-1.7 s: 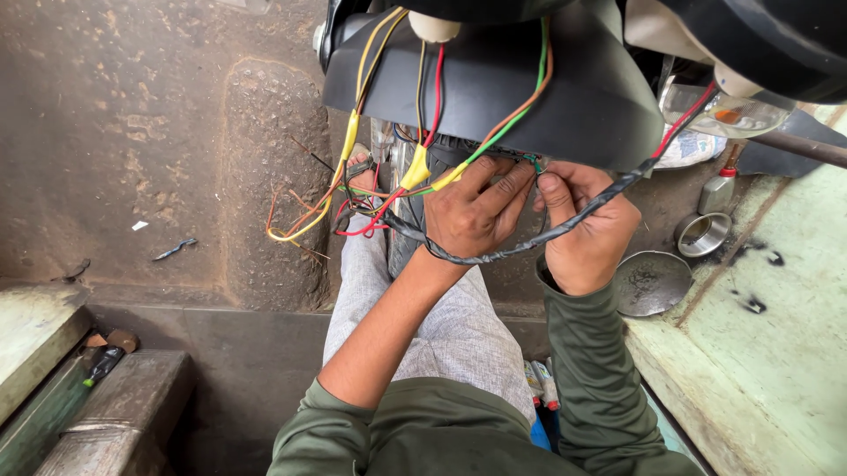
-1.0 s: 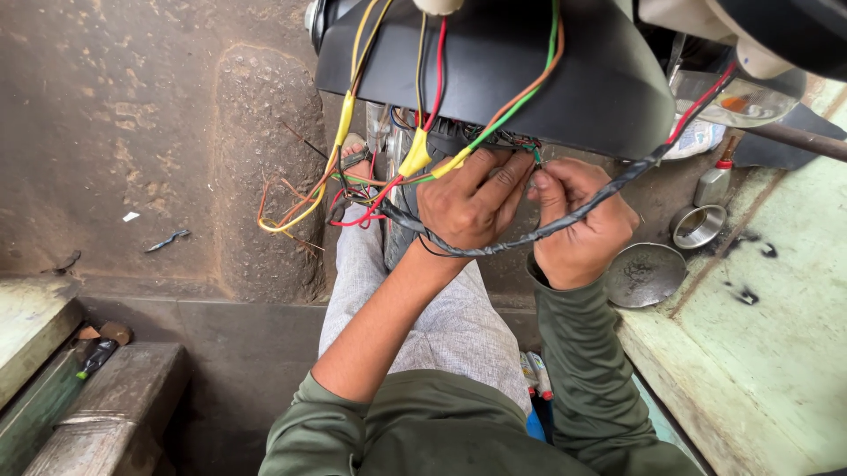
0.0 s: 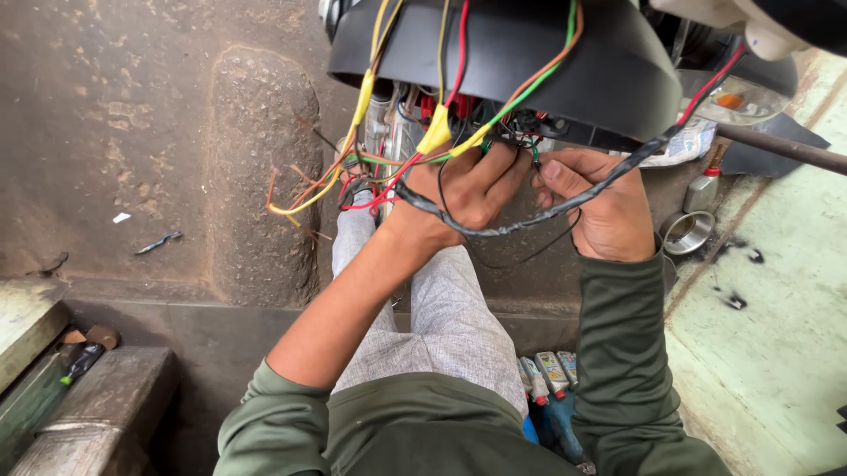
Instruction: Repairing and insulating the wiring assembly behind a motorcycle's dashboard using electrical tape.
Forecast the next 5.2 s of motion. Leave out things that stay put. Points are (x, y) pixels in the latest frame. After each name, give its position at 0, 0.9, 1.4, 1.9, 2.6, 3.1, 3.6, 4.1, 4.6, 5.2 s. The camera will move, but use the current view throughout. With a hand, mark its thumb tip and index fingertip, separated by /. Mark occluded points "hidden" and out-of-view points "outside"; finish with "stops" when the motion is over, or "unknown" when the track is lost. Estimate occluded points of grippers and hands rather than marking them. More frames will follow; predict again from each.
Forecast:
thin black wire: (503, 266) (462, 240) (478, 264) (504, 279) (482, 276) (480, 274) (497, 273) (520, 256) (454, 276) (457, 276)
thin green wire: (535, 155) (524, 154) (522, 152) (527, 160) (517, 160) (522, 159) (513, 161) (510, 161) (507, 161) (505, 156)
left hand: (500, 177)/(520, 148) (491, 187)/(474, 189) (511, 177)/(508, 166) (527, 208)/(525, 185) (516, 181)/(505, 181) (499, 183)/(521, 153) (517, 194)/(511, 183) (537, 182)/(555, 145) (506, 179)/(502, 162) (499, 170)/(494, 161)
right hand: (551, 167)/(539, 161) (532, 174)/(533, 160) (531, 177)/(532, 161) (536, 176)/(538, 164) (525, 176)/(532, 165) (533, 177)/(531, 162) (527, 175)/(530, 167) (523, 184)/(562, 179) (518, 185)/(538, 176) (520, 166)/(523, 159)

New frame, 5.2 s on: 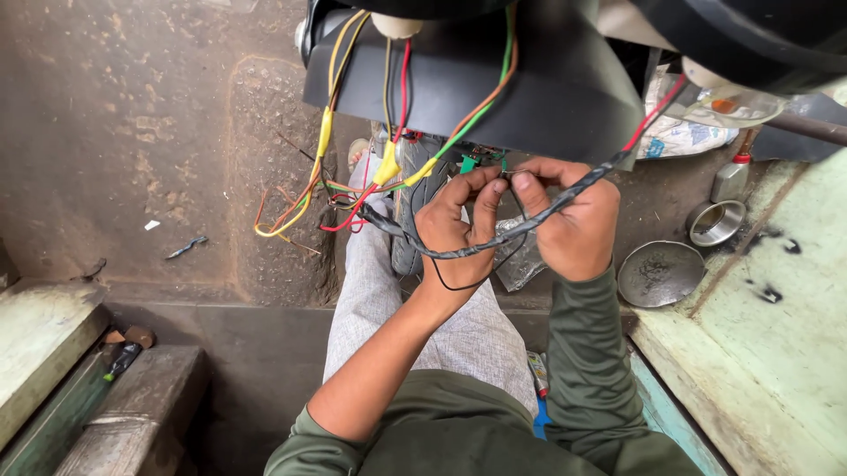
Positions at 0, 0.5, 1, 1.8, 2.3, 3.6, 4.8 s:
thin black wire: (457, 288) (447, 271) (452, 270) (459, 281) (497, 293) (443, 278) (435, 284)
thin green wire: (504, 167) (500, 168) (510, 171) (519, 172) (521, 175) (507, 175) (514, 176)
left hand: (497, 181)/(493, 172) (497, 191)/(488, 183) (507, 193)/(502, 188) (508, 190)/(504, 171) (526, 200)/(516, 187) (504, 189)/(495, 177) (497, 212)/(499, 177)
right hand: (519, 177)/(523, 169) (510, 164)/(503, 164) (532, 179)/(522, 166) (524, 182)/(513, 174) (521, 190)/(537, 176) (528, 178)/(519, 177) (514, 199)/(501, 178)

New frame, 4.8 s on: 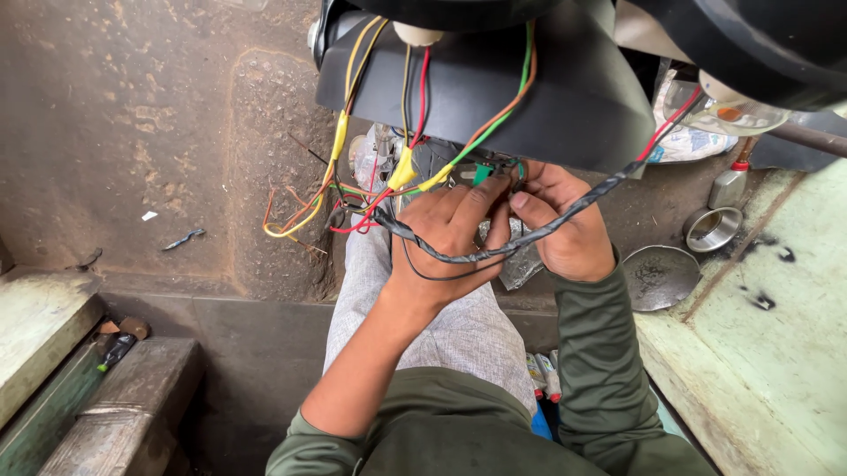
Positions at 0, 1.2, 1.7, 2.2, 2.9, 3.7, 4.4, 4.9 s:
thin black wire: (437, 279) (447, 286) (438, 292) (433, 304) (417, 304) (431, 272) (442, 249) (442, 249)
thin green wire: (520, 171) (516, 175) (515, 166) (500, 173) hidden hidden hidden hidden
left hand: (502, 207)/(505, 171) (508, 181)/(508, 186) (508, 196)/(501, 176) (501, 189)/(489, 187) (489, 187)/(478, 210) (471, 211)/(468, 192) (438, 311)/(438, 274) (291, 357)/(235, 317)
right hand: (519, 194)/(506, 173) (529, 195)/(532, 172) (513, 204)/(539, 177) (508, 204)/(501, 190) (486, 212)/(483, 199) (501, 215)/(493, 198) (486, 143)/(490, 143) (536, 205)/(520, 215)

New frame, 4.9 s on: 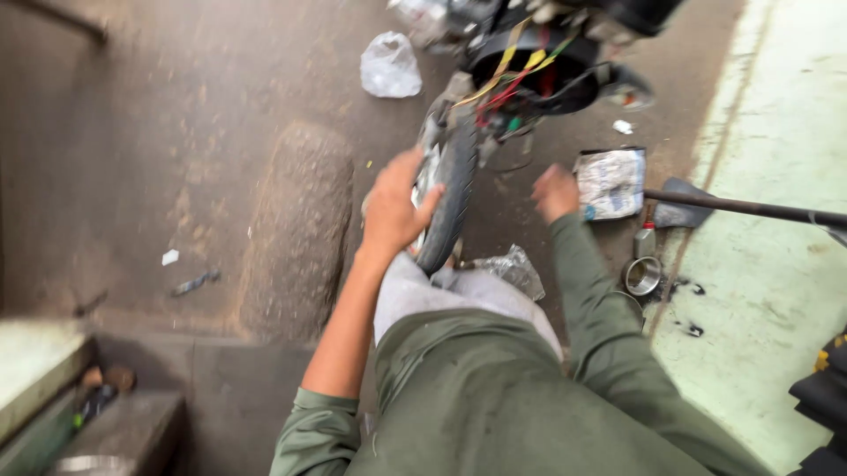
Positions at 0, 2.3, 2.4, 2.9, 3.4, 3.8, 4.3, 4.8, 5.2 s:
left hand: (440, 191)/(418, 153) (427, 147)/(427, 147) (422, 178)/(421, 180) (468, 204)/(474, 199) (506, 214)/(506, 207) (497, 235)/(481, 221) (514, 253)/(503, 229) (505, 218)/(495, 198) (491, 229)/(488, 208)
right hand: (550, 170)/(539, 184) (421, 339)/(422, 337) (425, 349)/(429, 345) (486, 362)/(488, 364) (498, 315)/(496, 316) (523, 310)/(520, 314) (500, 316)/(491, 311) (521, 323)/(522, 312) (539, 312)/(538, 303)

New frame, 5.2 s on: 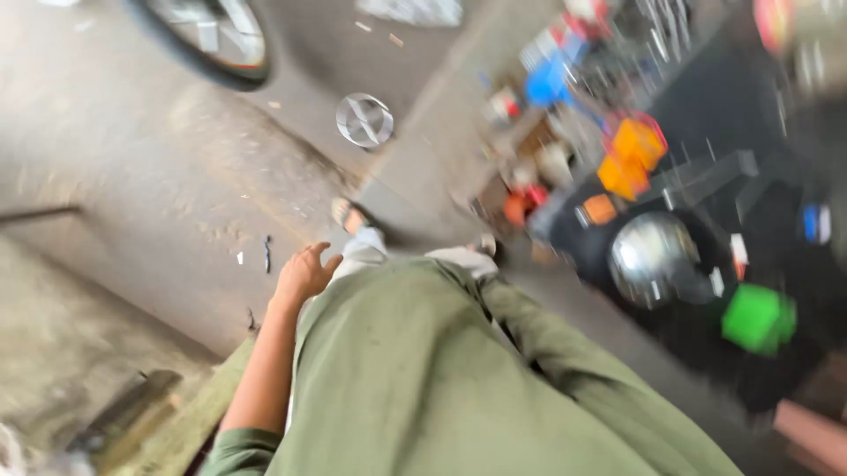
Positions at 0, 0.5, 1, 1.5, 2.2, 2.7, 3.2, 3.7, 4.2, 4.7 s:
yellow electrical tape roll: hidden hidden hidden (386, 32) (327, 23) (341, 17) outside (309, 7) outside outside
left hand: (338, 250)/(322, 235) (328, 223)/(314, 216) (326, 178)/(313, 175) (321, 55)/(311, 40) (306, 34)/(303, 39) (331, 36)/(333, 44) outside/(332, 4) outside outside outside
right hand: (471, 239)/(468, 229) (478, 209)/(476, 204) (473, 164)/(473, 169) (398, 25)/(386, 13) (331, 48)/(333, 25) (348, 30)/(333, 29) outside (331, 11)/outside outside outside

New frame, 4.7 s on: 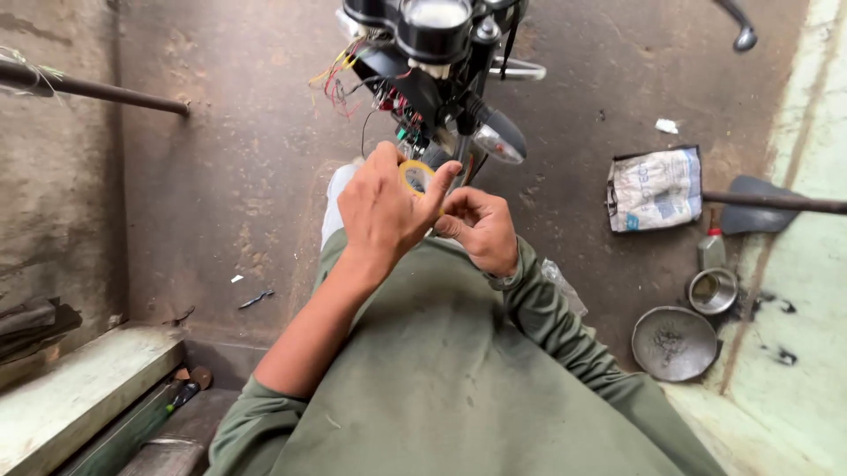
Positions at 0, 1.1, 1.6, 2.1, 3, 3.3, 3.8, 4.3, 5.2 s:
yellow electrical tape roll: (416, 178) (372, 100) (385, 35) hidden hidden hidden hidden hidden hidden
short strip of yellow tape: hidden hidden hidden (444, 220) (380, 206) (441, 180) (431, 161) (423, 158) (408, 153)
thin black wire: (364, 136) (364, 136) (364, 136) (364, 136) (364, 136) (365, 159) (367, 189) (356, 177) (354, 174)
left hand: (455, 168)/(400, 173) (401, 102)/(400, 102) outside unknown
right hand: (445, 224)/(446, 214) (388, 129)/(396, 133) (484, 207)/(487, 209) (442, 223)/(463, 214) (379, 213)/(382, 205) (442, 178)/(446, 176) (438, 154)/(419, 165) (413, 153)/(411, 158) (420, 152)/(417, 159)

